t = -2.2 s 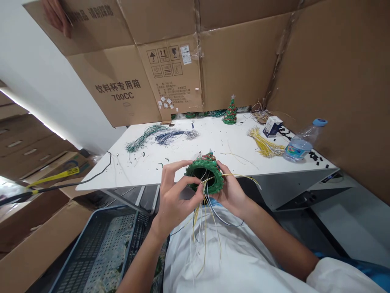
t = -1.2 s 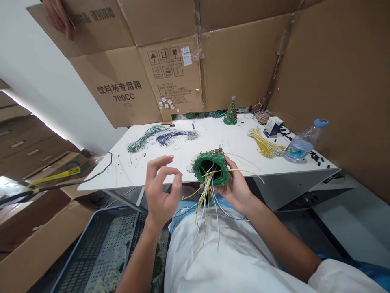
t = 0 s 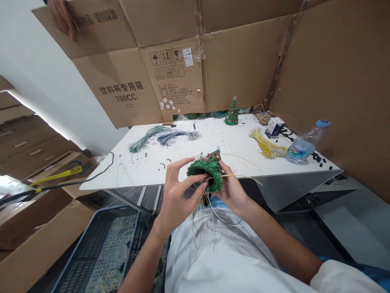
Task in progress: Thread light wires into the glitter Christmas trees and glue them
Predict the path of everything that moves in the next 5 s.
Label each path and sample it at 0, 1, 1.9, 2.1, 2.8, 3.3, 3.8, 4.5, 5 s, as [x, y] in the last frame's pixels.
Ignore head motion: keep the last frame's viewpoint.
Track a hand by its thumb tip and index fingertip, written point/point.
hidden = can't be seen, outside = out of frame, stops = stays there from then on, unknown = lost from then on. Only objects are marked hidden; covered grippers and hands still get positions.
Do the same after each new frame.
green glitter Christmas tree with wires: [207, 172] [222, 162] [202, 174] [200, 175] [204, 176] stops
left hand: [202, 182]/[207, 179] [180, 172]/[176, 183] [198, 185]/[202, 190] [197, 186]/[201, 193] [201, 188]/[204, 196] [200, 188]/[205, 193] stops
right hand: [216, 161]/[207, 162] [235, 153]/[223, 151] [213, 169]/[193, 172] [212, 172]/[189, 173] [211, 173]/[190, 171] [211, 174]/[188, 174] [212, 173]/[186, 174] [209, 177]/[188, 172] [209, 177]/[188, 173]

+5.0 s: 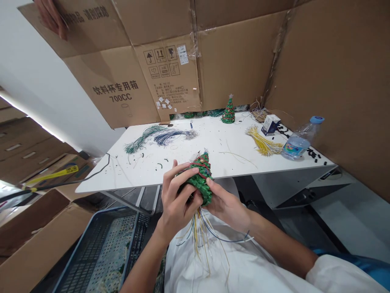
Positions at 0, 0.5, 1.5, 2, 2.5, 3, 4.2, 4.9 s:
left hand: [194, 187]/[200, 193] [195, 187]/[199, 193] [199, 191]/[199, 201] [196, 192]/[201, 197] [198, 192]/[203, 196] [199, 191]/[204, 197] [197, 191]/[201, 196] [197, 193]/[199, 199]
right hand: [205, 177]/[184, 172] [206, 178]/[185, 177] [206, 184]/[187, 171] [206, 181]/[192, 183] [207, 178]/[193, 181] [208, 178]/[195, 182] [208, 184]/[193, 183] [209, 188]/[199, 189]

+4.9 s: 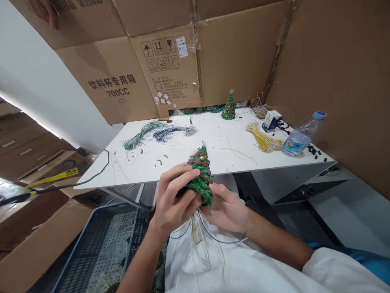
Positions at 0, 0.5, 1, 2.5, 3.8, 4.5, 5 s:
green glitter Christmas tree with wires: [200, 174] [199, 173] [200, 173] [200, 173] [198, 172] [166, 161] [158, 161]
left hand: [196, 190]/[199, 196] [196, 190]/[197, 197] [198, 190]/[197, 197] [197, 187]/[200, 195] [202, 189]/[194, 157] [173, 171]/[170, 150] [157, 170]/[161, 146]
right hand: [209, 185]/[199, 186] [205, 187]/[187, 169] [203, 187]/[186, 169] [204, 184]/[190, 177] unknown

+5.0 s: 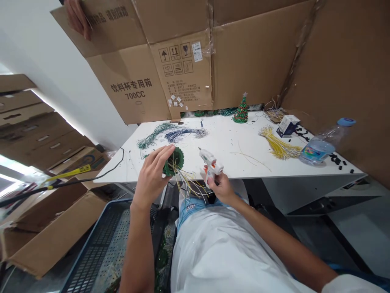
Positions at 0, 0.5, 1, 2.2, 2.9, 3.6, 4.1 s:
green glitter Christmas tree with wires: [172, 160] [177, 162] [180, 163] [180, 164] [179, 163] [181, 162] [176, 157]
white hot glue gun: [210, 164] [202, 175] [200, 176] [200, 177] [199, 177] [198, 178] [211, 166]
left hand: [170, 169]/[176, 147] [175, 170]/[181, 148] [178, 171]/[187, 149] [176, 172]/[188, 150] [176, 171]/[188, 149] [177, 171]/[188, 149] [177, 165]/[179, 144]
right hand: [207, 176]/[203, 172] [201, 185]/[199, 184] [200, 187]/[199, 182] [201, 186]/[200, 183] [201, 186]/[200, 184] [201, 186]/[200, 185] [212, 178]/[207, 173]

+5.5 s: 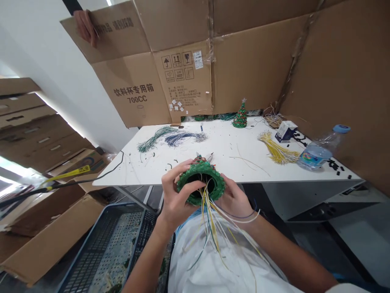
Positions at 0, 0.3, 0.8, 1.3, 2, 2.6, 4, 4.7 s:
green glitter Christmas tree with wires: [201, 179] [211, 170] [218, 166] [213, 169] [215, 171] [216, 171] [216, 169] [211, 167]
left hand: [204, 187]/[204, 185] [198, 187]/[210, 186] [200, 186]/[207, 183] [204, 185]/[204, 188] [206, 185]/[205, 187] [205, 185]/[208, 189] [204, 183]/[208, 184] [200, 179]/[202, 179]
right hand: [218, 172]/[195, 168] [224, 177]/[209, 158] [225, 176]/[226, 153] [220, 185]/[221, 154] [220, 187]/[222, 155] [219, 188]/[224, 156] [217, 183]/[222, 154] [212, 192]/[223, 151]

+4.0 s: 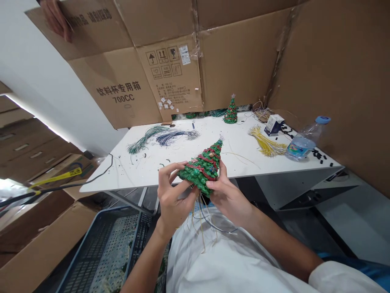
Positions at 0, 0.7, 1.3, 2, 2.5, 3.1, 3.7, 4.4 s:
green glitter Christmas tree with wires: [205, 168] [199, 166] [203, 159] [203, 158] [203, 159] [197, 159] [189, 157] [193, 160]
single yellow light wire: [239, 155] [239, 155] [239, 155] [239, 155] [239, 155] [239, 155] [239, 155] [245, 141]
left hand: [194, 182]/[197, 183] [189, 179]/[191, 179] [187, 177]/[188, 174] [186, 176]/[186, 160] [198, 187]/[183, 159] [195, 180]/[185, 166] [173, 176]/[183, 163] [183, 177]/[184, 169]
right hand: [205, 182]/[211, 152] [200, 192]/[212, 149] [202, 181]/[217, 147] [199, 190]/[220, 142] [199, 191]/[221, 142] [201, 185]/[207, 150] [241, 154]/[238, 153] [250, 144]/[250, 145]

